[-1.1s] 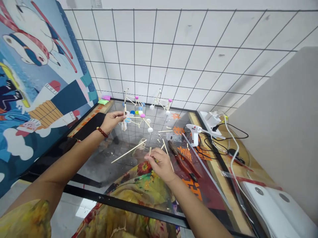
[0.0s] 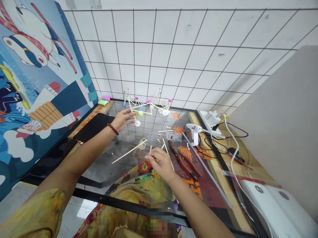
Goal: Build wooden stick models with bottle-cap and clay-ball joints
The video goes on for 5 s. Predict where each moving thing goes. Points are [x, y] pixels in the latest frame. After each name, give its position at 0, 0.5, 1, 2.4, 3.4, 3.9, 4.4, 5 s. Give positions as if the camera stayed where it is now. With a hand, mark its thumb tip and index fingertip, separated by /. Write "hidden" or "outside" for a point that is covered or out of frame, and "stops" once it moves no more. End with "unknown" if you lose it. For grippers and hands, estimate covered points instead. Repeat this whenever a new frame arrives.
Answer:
stick bicycle model with white caps and pink seat: [147, 108] [166, 108] [166, 111] [189, 105] [161, 108] [160, 110] [161, 110] [165, 110]
left hand: [135, 113]/[134, 112] [158, 111]/[154, 106] [157, 116]/[156, 105] [185, 109]/[182, 99] [152, 111]/[150, 103] [152, 113]/[150, 104] [151, 117]/[151, 107] [156, 116]/[155, 107]

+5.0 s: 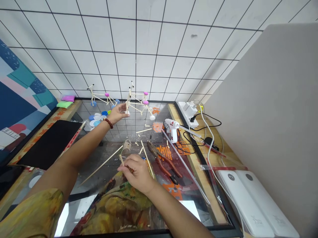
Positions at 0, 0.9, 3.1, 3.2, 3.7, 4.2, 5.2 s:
stick bicycle model with white caps and pink seat: [140, 108] [151, 104] [162, 99] [162, 99] [164, 99] [162, 98] [157, 101]
short wooden sticks: [122, 160] [121, 160] [121, 161] [120, 162] [120, 161] [120, 162] [130, 146]
left hand: [130, 116]/[129, 106] [143, 113]/[139, 104] [128, 97]/[123, 89] [135, 99]/[132, 93] [156, 104]/[155, 105] [152, 105]/[151, 103] [126, 162]/[129, 162]
right hand: [119, 167]/[120, 171] [119, 167]/[120, 170] [119, 167]/[121, 170] [119, 167]/[121, 170] [119, 168]/[122, 169] [118, 168]/[122, 170] [124, 153]/[125, 159]

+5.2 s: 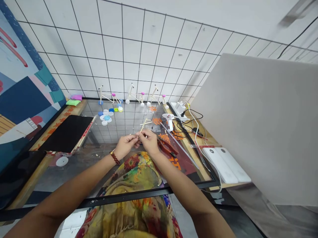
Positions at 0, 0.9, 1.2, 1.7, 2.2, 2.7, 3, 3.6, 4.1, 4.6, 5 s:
left hand: [140, 140]/[141, 142] [143, 144]/[142, 147] [143, 144]/[141, 147] [143, 145]/[141, 148] [143, 146]/[140, 147] [143, 146]/[142, 149] [142, 145]/[141, 148] [143, 145]/[142, 147] [143, 144]/[141, 147] [144, 144]/[143, 147] [145, 143]/[144, 146]
right hand: [138, 133]/[138, 138] [139, 138]/[139, 142] [139, 139]/[138, 142] [138, 140]/[138, 142] [138, 140]/[137, 141] [138, 140]/[138, 143] [137, 139]/[137, 142] [137, 139]/[138, 143] [138, 138]/[138, 142] [139, 138]/[141, 143] [140, 137]/[140, 142]

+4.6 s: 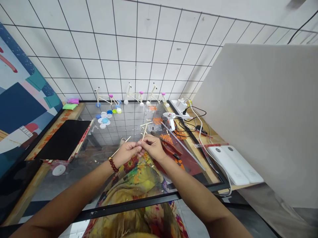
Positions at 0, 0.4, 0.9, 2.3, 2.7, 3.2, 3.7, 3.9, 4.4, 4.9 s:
short wooden sticks: [144, 135] [144, 135] [142, 137] [133, 131] [132, 132] [133, 135] [135, 135] stops
red-handled pliers: [170, 147] [170, 147] [170, 147] [149, 147] [148, 144] [150, 147] [151, 149] [150, 149] [151, 146] [153, 148]
left hand: [144, 148]/[143, 151] [145, 147]/[144, 149] [145, 147]/[145, 150] [135, 139]/[136, 140] [134, 139]/[135, 138] [135, 142]/[136, 141] [135, 143]/[137, 143] stops
right hand: [138, 142]/[141, 146] [140, 140]/[140, 145] [139, 140]/[140, 145] [154, 155]/[153, 157] [151, 155]/[152, 155] [153, 158]/[153, 158] [152, 160]/[155, 161] [151, 160]/[154, 160] [154, 158]/[155, 158] [154, 159]/[155, 151]

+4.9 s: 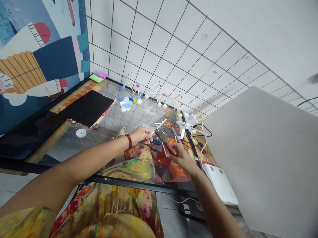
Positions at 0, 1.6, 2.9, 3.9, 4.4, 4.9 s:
short wooden sticks: [155, 130] [154, 122] [153, 125] [145, 122] [149, 126] [151, 126]
red-handled pliers: [167, 145] [164, 136] [170, 140] [168, 141] [166, 146] [163, 138]
left hand: [152, 136]/[155, 136] [152, 128]/[152, 133] [158, 126]/[156, 130] [147, 122]/[149, 123] [154, 127]/[153, 129] [153, 129]/[153, 130]
right hand: [166, 154]/[167, 148] [171, 144]/[166, 137] [169, 148]/[168, 149] [169, 149]/[168, 143] [168, 154]/[164, 146] unknown

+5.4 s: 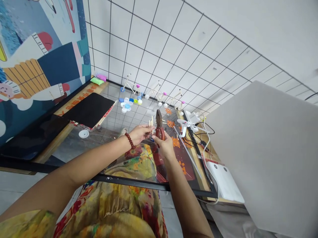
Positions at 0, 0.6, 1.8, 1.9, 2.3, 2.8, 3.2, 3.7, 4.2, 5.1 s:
short wooden sticks: [151, 124] [155, 133] [156, 138] [155, 135] [152, 130] [153, 131] [152, 131] [158, 138] [161, 140] [157, 140]
red-handled pliers: [160, 129] [174, 127] [165, 129] [166, 128] [165, 131] [162, 131] [161, 131] [168, 129] stops
left hand: [156, 128]/[154, 129] [158, 135]/[157, 137] [161, 141]/[158, 144] [160, 137]/[157, 139] [154, 133]/[157, 134] [157, 135]/[158, 136] [157, 136]/[158, 137] [163, 142]/[159, 146] stops
right hand: [152, 136]/[156, 132] [165, 131]/[166, 131] [156, 135]/[162, 130] [157, 136]/[165, 128] [155, 140]/[164, 128] [155, 140]/[162, 129] [155, 141]/[162, 129] [160, 136]/[163, 131] stops

